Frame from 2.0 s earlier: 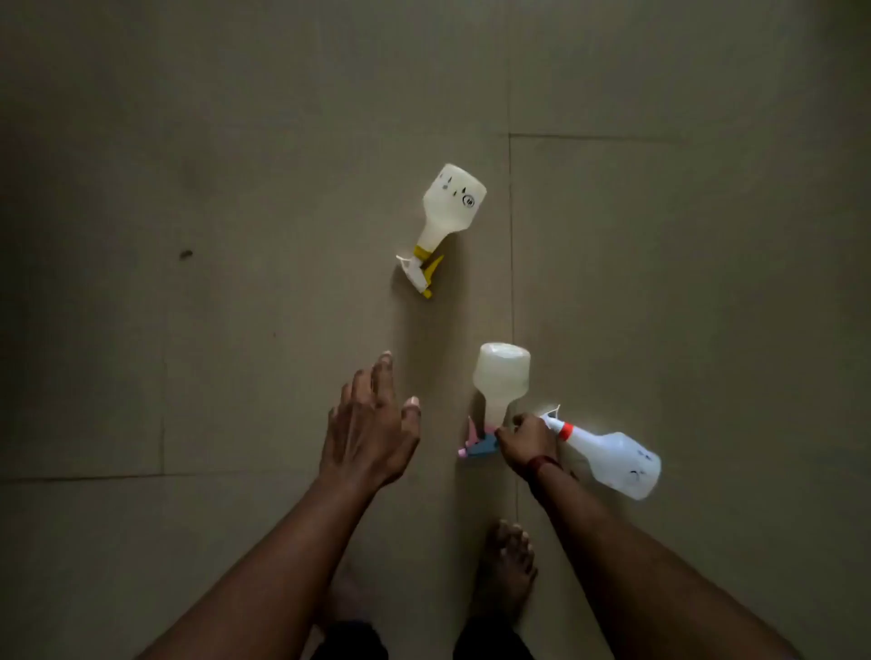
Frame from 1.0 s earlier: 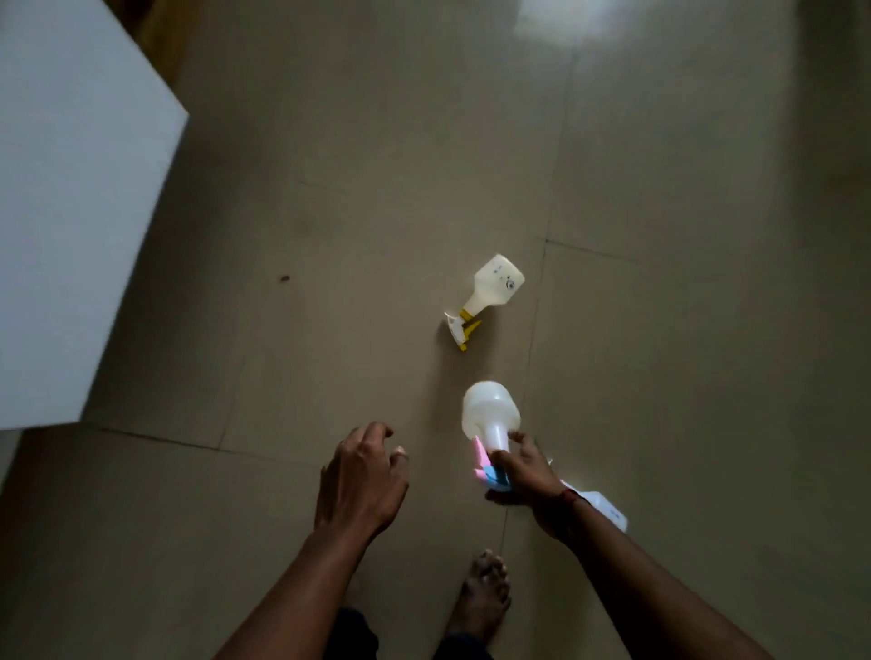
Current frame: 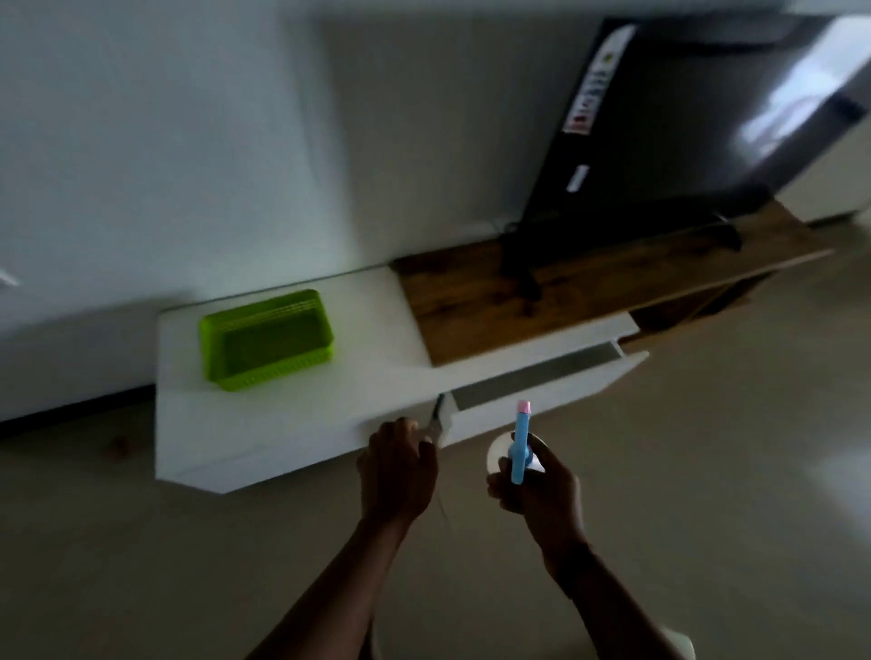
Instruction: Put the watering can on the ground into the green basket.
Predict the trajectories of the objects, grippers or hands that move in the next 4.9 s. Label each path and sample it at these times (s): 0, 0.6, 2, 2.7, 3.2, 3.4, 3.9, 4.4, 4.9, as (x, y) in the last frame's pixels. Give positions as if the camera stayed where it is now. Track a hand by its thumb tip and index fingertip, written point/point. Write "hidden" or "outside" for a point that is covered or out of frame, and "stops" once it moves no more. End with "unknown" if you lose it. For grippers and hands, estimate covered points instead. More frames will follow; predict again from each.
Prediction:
spray bottle with blue and pink nozzle: (516, 453) (289, 349) (225, 328) (232, 332) stops
left hand: (424, 437)/(413, 424) (192, 378)/(177, 364) (160, 363)/(142, 350) (203, 353)/(191, 333) (365, 411)/(362, 381) (446, 495)/(443, 457) outside outside outside
right hand: (508, 473)/(513, 438) (259, 343)/(279, 328) (208, 323)/(212, 315) (262, 330)/(275, 294) (399, 426)/(420, 393) (476, 534)/(497, 506) outside outside outside

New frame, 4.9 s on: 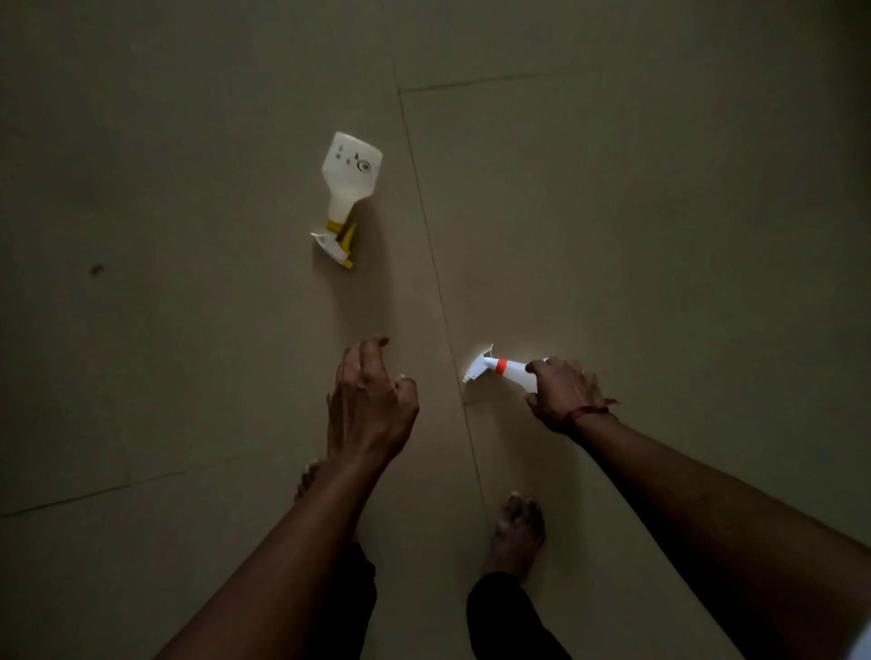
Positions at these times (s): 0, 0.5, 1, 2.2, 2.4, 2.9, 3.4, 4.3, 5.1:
white spray bottle with red collar: (525, 376) (537, 375) (478, 377) hidden hidden hidden hidden outside outside
left hand: (403, 375)/(384, 339) (406, 363)/(392, 331) (367, 358)/(338, 315) unknown
right hand: (531, 393)/(530, 367) (515, 370)/(512, 358) (462, 339)/(476, 333) unknown

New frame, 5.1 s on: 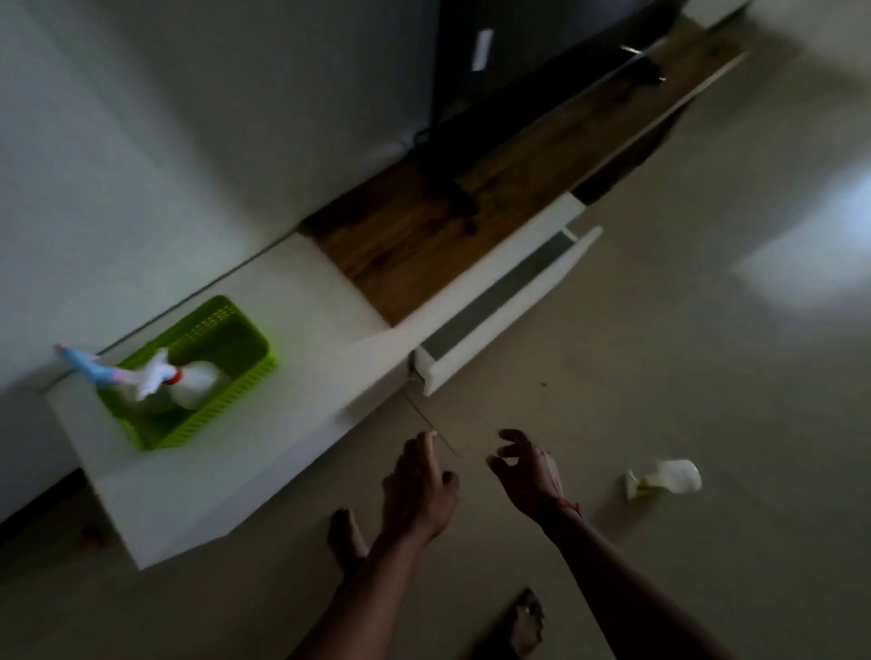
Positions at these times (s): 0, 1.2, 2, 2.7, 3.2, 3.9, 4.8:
spray bottle with yellow nozzle: (668, 478) (668, 478) (664, 481) (683, 423) (569, 425) (278, 383) (181, 322)
left hand: (451, 469)/(432, 429) (656, 447)/(647, 423) (616, 444)/(609, 424) (627, 410)/(598, 375) (466, 432)/(416, 403) (173, 473)/(110, 459) (117, 379)/(76, 370)
right hand: (488, 457)/(498, 434) (698, 482)/(684, 469) (651, 479)/(653, 472) (695, 387)/(693, 400) (550, 366)/(550, 372) (227, 361)/(246, 349) (172, 316)/(176, 292)

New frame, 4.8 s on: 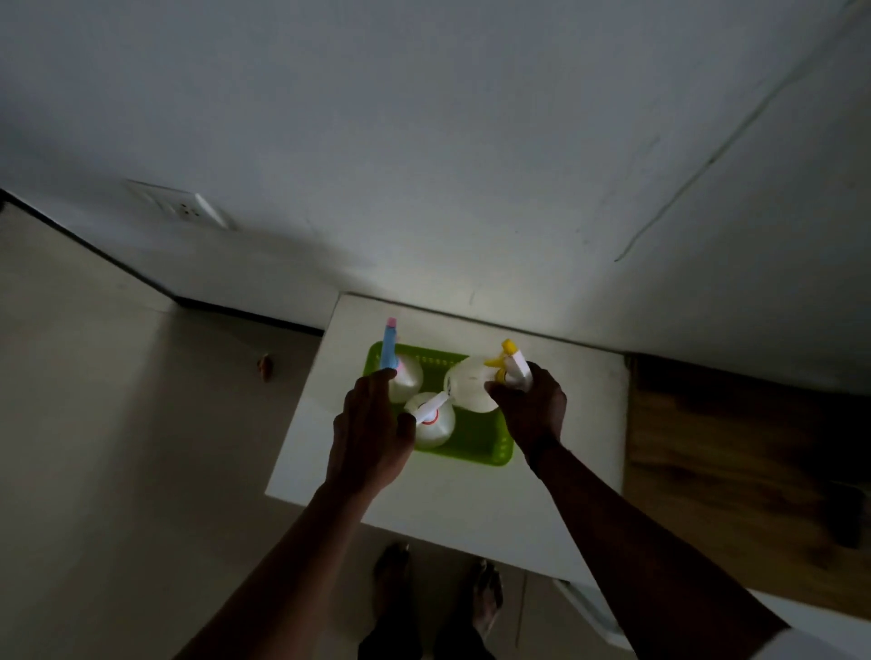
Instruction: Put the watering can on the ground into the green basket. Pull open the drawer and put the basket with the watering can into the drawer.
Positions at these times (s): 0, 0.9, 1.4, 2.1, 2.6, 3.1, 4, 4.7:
white drawer: (596, 612) (596, 612) (596, 612) (596, 612) (596, 612) outside outside outside
left hand: (407, 414)/(391, 371) (410, 408)/(402, 371) (417, 431)/(409, 392) outside/(600, 628) outside outside/(647, 650) outside outside
right hand: (487, 388)/(508, 365) (494, 415)/(514, 376) (522, 445)/(552, 405) outside outside outside outside outside

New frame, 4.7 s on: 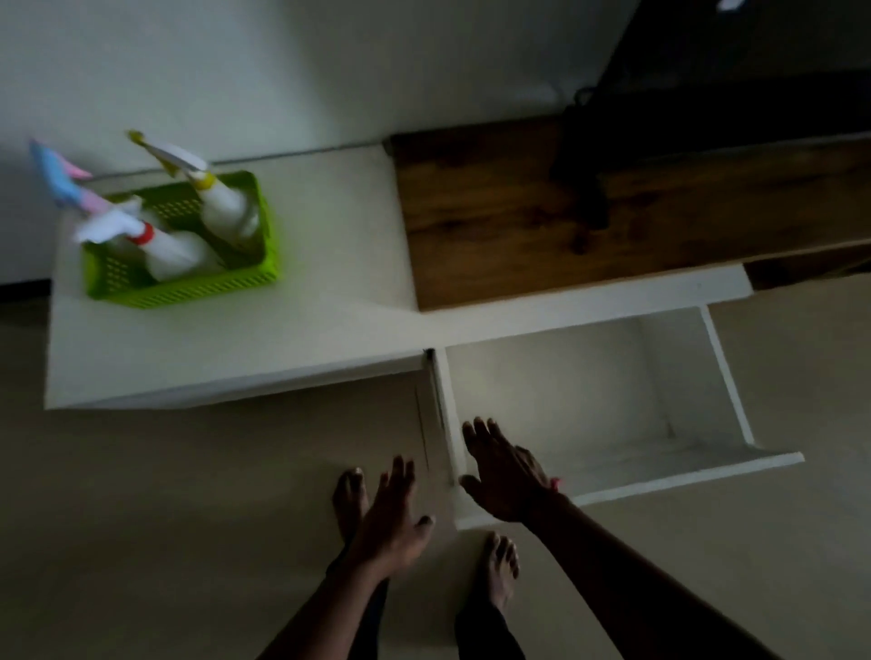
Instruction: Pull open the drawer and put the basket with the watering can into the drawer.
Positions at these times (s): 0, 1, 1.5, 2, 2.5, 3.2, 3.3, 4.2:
spray bottle with blue and pink nozzle: (95, 205) (95, 205) (142, 247) (316, 352) (535, 390) (527, 388) (525, 388) (538, 395)
white spray bottle with red collar: (163, 248) (163, 248) (209, 286) (380, 391) (582, 429) (562, 415) (560, 414) (573, 420)
spray bottle with yellow nozzle: (220, 203) (220, 203) (261, 237) (433, 330) (630, 384) (593, 379) (591, 380) (603, 387)
green plastic basket: (182, 242) (187, 242) (219, 273) (382, 371) (578, 415) (557, 403) (555, 403) (572, 408)
left hand: (435, 510)/(406, 452) (100, 277)/(101, 269) (145, 320)/(133, 314) (307, 440)/(290, 435) (504, 466)/(501, 455) (515, 454)/(501, 436) (513, 450)/(498, 434) (549, 548)/(545, 519)
right hand: (461, 472)/(467, 415) (255, 252)/(266, 251) (311, 296)/(307, 283) (489, 399)/(475, 371) (672, 450)/(658, 422) (613, 419)/(613, 413) (609, 420)/(609, 412) (621, 504)/(621, 490)

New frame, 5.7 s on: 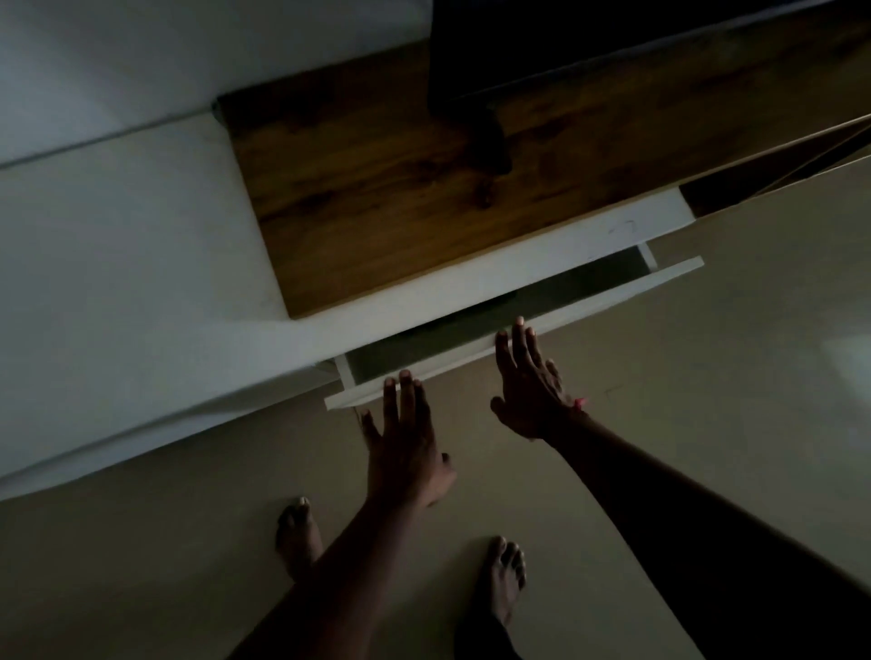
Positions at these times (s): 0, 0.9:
white drawer: (506, 327) (513, 294)
left hand: (450, 451)/(413, 375) (376, 335)/(376, 335)
right hand: (494, 400)/(502, 327) (479, 311)/(473, 283)

